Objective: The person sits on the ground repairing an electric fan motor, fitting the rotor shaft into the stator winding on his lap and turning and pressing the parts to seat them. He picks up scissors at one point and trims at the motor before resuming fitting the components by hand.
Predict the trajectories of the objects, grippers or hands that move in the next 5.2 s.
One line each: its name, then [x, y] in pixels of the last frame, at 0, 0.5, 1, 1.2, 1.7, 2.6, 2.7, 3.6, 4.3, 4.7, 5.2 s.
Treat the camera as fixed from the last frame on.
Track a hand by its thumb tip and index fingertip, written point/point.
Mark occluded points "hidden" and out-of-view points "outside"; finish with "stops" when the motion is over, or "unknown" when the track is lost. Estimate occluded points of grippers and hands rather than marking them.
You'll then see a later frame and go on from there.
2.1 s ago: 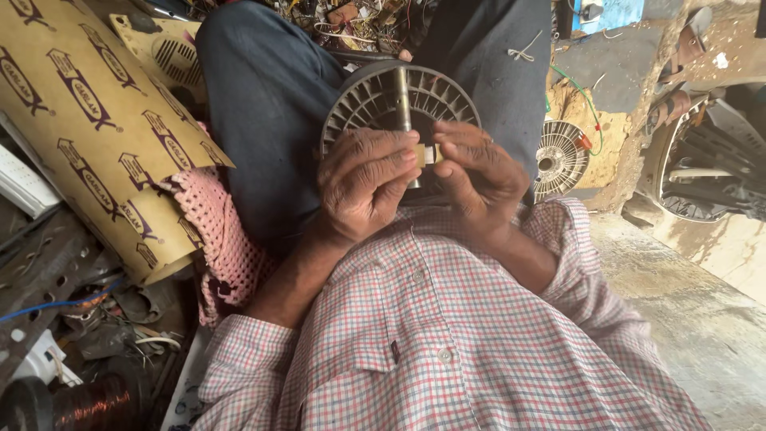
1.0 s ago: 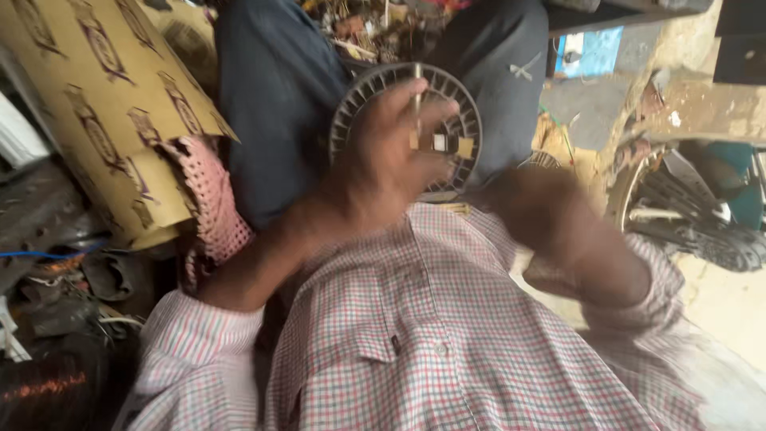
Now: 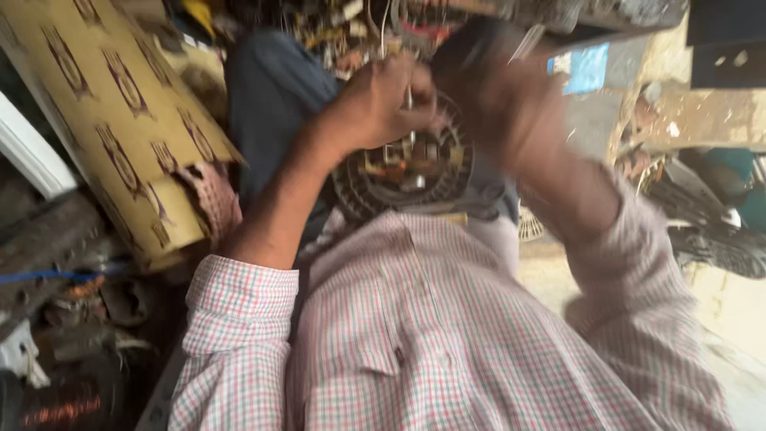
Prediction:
fan motor stator with steel shaft: [409, 156] [418, 158] [425, 160] [424, 159] [422, 157] [415, 159] [418, 157] [416, 161] [423, 160] [400, 162] [416, 161]
left hand: [439, 114]/[433, 106] [410, 131]/[406, 125] [422, 179]/[424, 174] [414, 179]/[414, 178] [426, 133]/[420, 131] [446, 130]/[434, 122] [451, 170]/[445, 158] [416, 181]/[418, 165] [434, 182]/[428, 173] [440, 130]/[431, 121] [448, 118]/[435, 106]
right hand: [461, 116]/[451, 115] [459, 101]/[457, 92] [465, 137]/[466, 129] [524, 179]/[518, 170] [456, 77]/[458, 75] [485, 118]/[501, 124] [511, 124]/[542, 109] [480, 174]/[478, 163] [477, 169]/[481, 167] [444, 173]/[445, 171] [458, 100]/[462, 94]

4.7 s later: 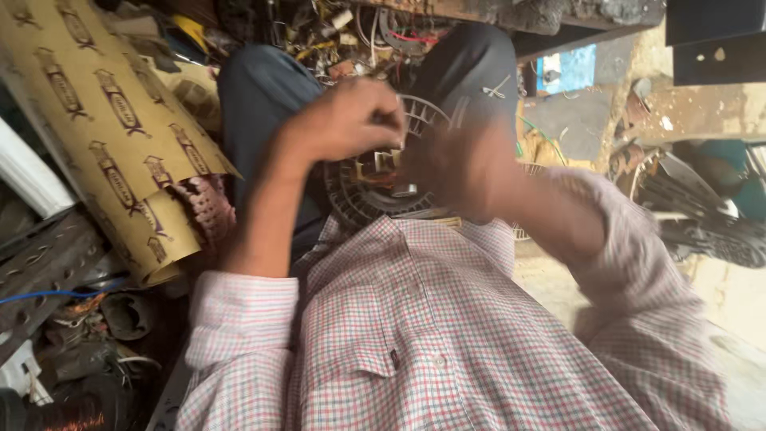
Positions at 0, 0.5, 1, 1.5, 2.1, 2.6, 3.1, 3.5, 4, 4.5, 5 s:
fan motor stator with steel shaft: [390, 164] [406, 162] [406, 162] [403, 163] [401, 158] [411, 161] [394, 164] [407, 161] [400, 161] [414, 163] [401, 161]
left hand: [426, 131]/[418, 123] [434, 119]/[421, 108] [407, 163]/[407, 155] [408, 187]/[404, 181] [406, 185]/[400, 171] [421, 161]/[420, 146] [420, 123]/[407, 117] [434, 193]/[430, 194] [430, 121]/[420, 105] [398, 137]/[391, 138] [418, 197]/[410, 191]
right hand: [435, 171]/[436, 169] [444, 100]/[448, 94] [453, 107]/[446, 94] [455, 133]/[459, 131] [459, 136]/[463, 132] [470, 274]/[451, 237] [432, 142]/[432, 139] [511, 151]/[532, 134] [432, 118]/[440, 109] [440, 91]/[440, 87] [465, 130]/[466, 123]

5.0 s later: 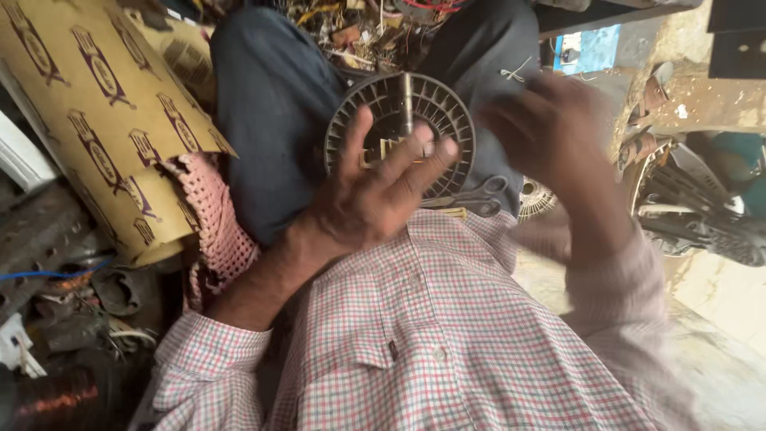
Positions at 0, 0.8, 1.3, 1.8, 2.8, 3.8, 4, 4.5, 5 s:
fan motor stator with steel shaft: [405, 147] [415, 149] [410, 148] [396, 151] [423, 161] [416, 153] [422, 145] [416, 143] [418, 151]
left hand: [420, 186]/[412, 178] [429, 163]/[432, 159] [423, 181]/[417, 184] [434, 114]/[423, 102] [435, 179]/[433, 103] [437, 179]/[435, 102] [424, 162]/[419, 145] [417, 152]/[411, 143] [433, 128]/[423, 113]
right hand: [472, 116]/[474, 109] [518, 100]/[523, 102] [500, 118]/[521, 109] [432, 174]/[429, 168] [450, 124]/[459, 119] [437, 169]/[450, 150] [443, 159]/[452, 141] [449, 140]/[444, 132] [456, 101]/[453, 80]

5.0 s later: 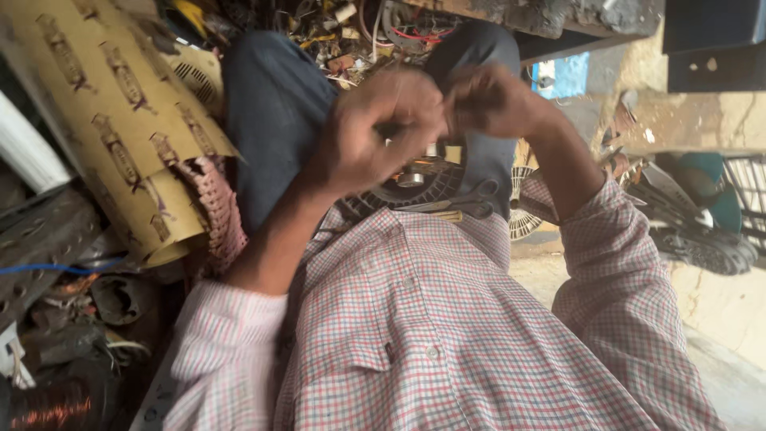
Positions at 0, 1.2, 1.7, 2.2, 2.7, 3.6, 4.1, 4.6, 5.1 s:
left hand: [427, 134]/[417, 123] [415, 176]/[420, 167] [442, 169]/[435, 162] [452, 102]/[426, 97] [433, 180]/[424, 181] [417, 167]/[418, 155] [435, 110]/[420, 102] [413, 175]/[418, 166] [423, 150]/[428, 129]
right hand: [444, 115]/[440, 97] [452, 129]/[450, 122] [515, 147]/[541, 130] [457, 41]/[461, 35] [554, 113]/[582, 99] [442, 163]/[424, 143] [440, 87]/[443, 82] [442, 114]/[446, 101] [457, 154]/[454, 149]

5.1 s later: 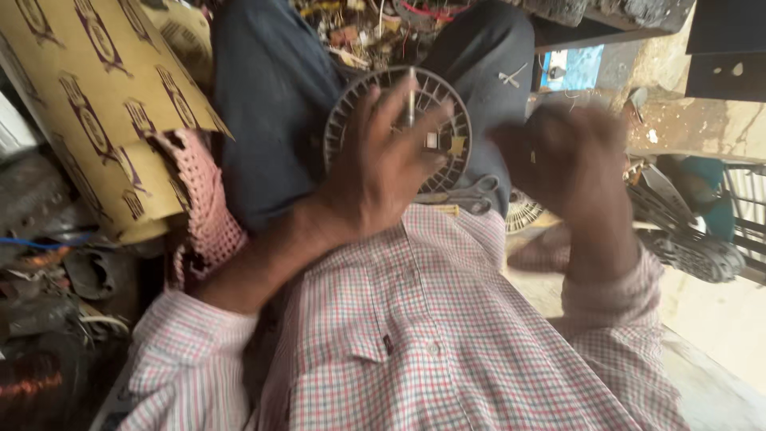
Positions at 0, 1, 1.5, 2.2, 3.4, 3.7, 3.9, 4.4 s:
left hand: [427, 143]/[435, 121] [437, 103]/[427, 84] [421, 171]/[409, 168] [426, 165]/[417, 161] [437, 166]/[446, 138] [457, 86]/[432, 81] [453, 160]/[446, 153] [433, 95]/[413, 89]
right hand: [461, 148]/[459, 142] [438, 114]/[440, 107] [490, 118]/[511, 105] [484, 129]/[488, 129] [454, 177]/[447, 173] [466, 68]/[475, 70] [504, 182]/[509, 170] [453, 50]/[455, 46]

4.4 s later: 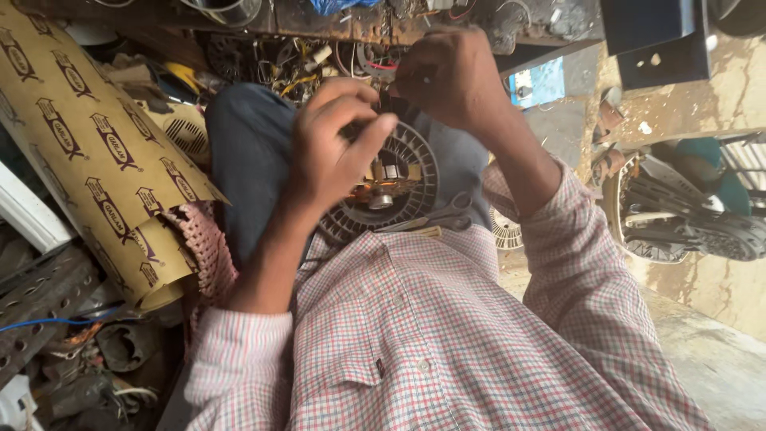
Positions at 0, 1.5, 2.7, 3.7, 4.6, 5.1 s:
fan motor stator with steel shaft: [382, 176] [358, 182] [370, 175] [371, 171] [376, 165] [373, 173]
left hand: [387, 134]/[370, 133] [372, 198]/[366, 134] [356, 175]/[356, 163] [387, 192]/[373, 195] [379, 185]/[377, 178] [387, 197]/[376, 199]
right hand: [398, 94]/[400, 91] [366, 148]/[369, 134] [372, 131]/[373, 119] [449, 194]/[443, 187] [411, 112]/[417, 104] [446, 128]/[459, 125]

